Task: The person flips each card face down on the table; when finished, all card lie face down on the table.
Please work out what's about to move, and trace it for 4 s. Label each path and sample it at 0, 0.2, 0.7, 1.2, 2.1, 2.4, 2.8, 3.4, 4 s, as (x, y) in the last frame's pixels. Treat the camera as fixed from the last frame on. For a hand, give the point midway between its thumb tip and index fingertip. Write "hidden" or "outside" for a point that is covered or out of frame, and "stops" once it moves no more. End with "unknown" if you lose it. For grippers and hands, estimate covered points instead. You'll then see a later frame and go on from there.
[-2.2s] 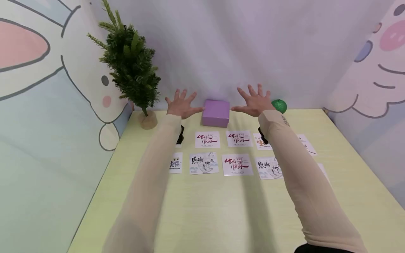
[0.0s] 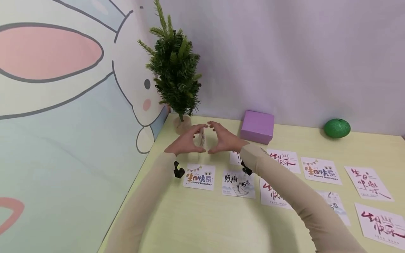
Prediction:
colorful birthday card: (202, 139) (204, 139) (200, 148) (201, 150) stops
left hand: (207, 139) (204, 139) (198, 152) (197, 154) (240, 158) stops
right hand: (207, 139) (208, 146) (204, 155) (206, 155) (251, 160) stops

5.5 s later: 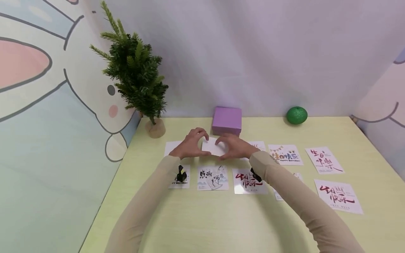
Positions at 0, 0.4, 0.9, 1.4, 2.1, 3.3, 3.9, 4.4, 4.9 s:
white card with red calligraphy: (256, 148) (256, 148) (256, 148) (256, 148) (252, 150) (253, 148) (249, 152) (246, 150) (246, 150)
left hand: (210, 149) (209, 153) (211, 152) (247, 153) (250, 151) (250, 148) (247, 154) (282, 155) (283, 153)
right hand: (217, 153) (215, 156) (218, 155) (255, 152) (257, 151) (255, 152) (253, 155) (289, 154) (291, 154)

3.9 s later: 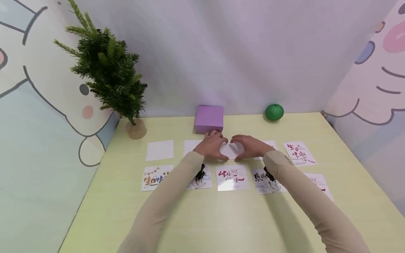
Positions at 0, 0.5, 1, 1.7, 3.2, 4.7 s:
left hand: (229, 152) (262, 151) (263, 149) (264, 151) (261, 152) (300, 163)
right hand: (235, 153) (269, 150) (271, 150) (270, 150) (269, 154) (303, 158)

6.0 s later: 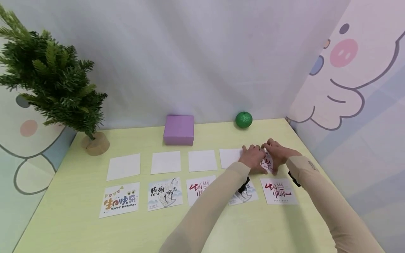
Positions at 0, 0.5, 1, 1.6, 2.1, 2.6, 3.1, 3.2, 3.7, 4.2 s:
left hand: (269, 166) (274, 159) (274, 158) (269, 159) (256, 160) (227, 159) (172, 174) (156, 182) (113, 205) (111, 204)
right hand: (268, 163) (267, 154) (272, 152) (271, 162) (268, 167) (252, 154) (199, 166) (186, 173) (131, 200) (125, 201)

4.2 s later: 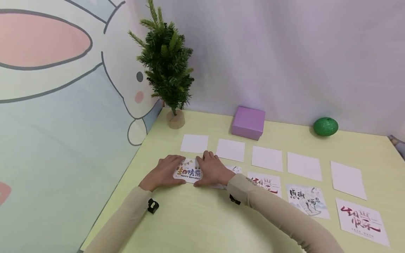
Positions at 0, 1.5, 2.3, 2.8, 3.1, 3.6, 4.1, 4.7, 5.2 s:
white card with black calligraphy: (228, 176) (228, 176) (228, 176) (228, 176) (226, 177) (225, 177) (225, 177) (231, 176) (230, 168)
left hand: (184, 171) (186, 171) (184, 174) (218, 179) (222, 180) (221, 179) (221, 178) (236, 176) (236, 170)
right hand: (194, 173) (197, 174) (197, 175) (231, 179) (234, 180) (232, 182) (233, 184) (232, 171) (243, 172)

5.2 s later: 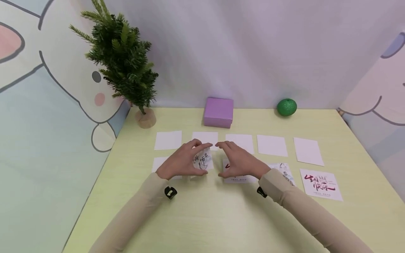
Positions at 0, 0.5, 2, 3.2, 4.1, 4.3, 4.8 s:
white card with bold red calligraphy: (238, 172) (238, 172) (238, 172) (241, 171) (246, 168) (246, 165) (243, 160)
left hand: (210, 161) (211, 161) (209, 169) (238, 175) (249, 169) (251, 167) (248, 161)
right hand: (217, 162) (202, 167) (220, 169) (243, 173) (245, 164) (250, 160) (248, 168)

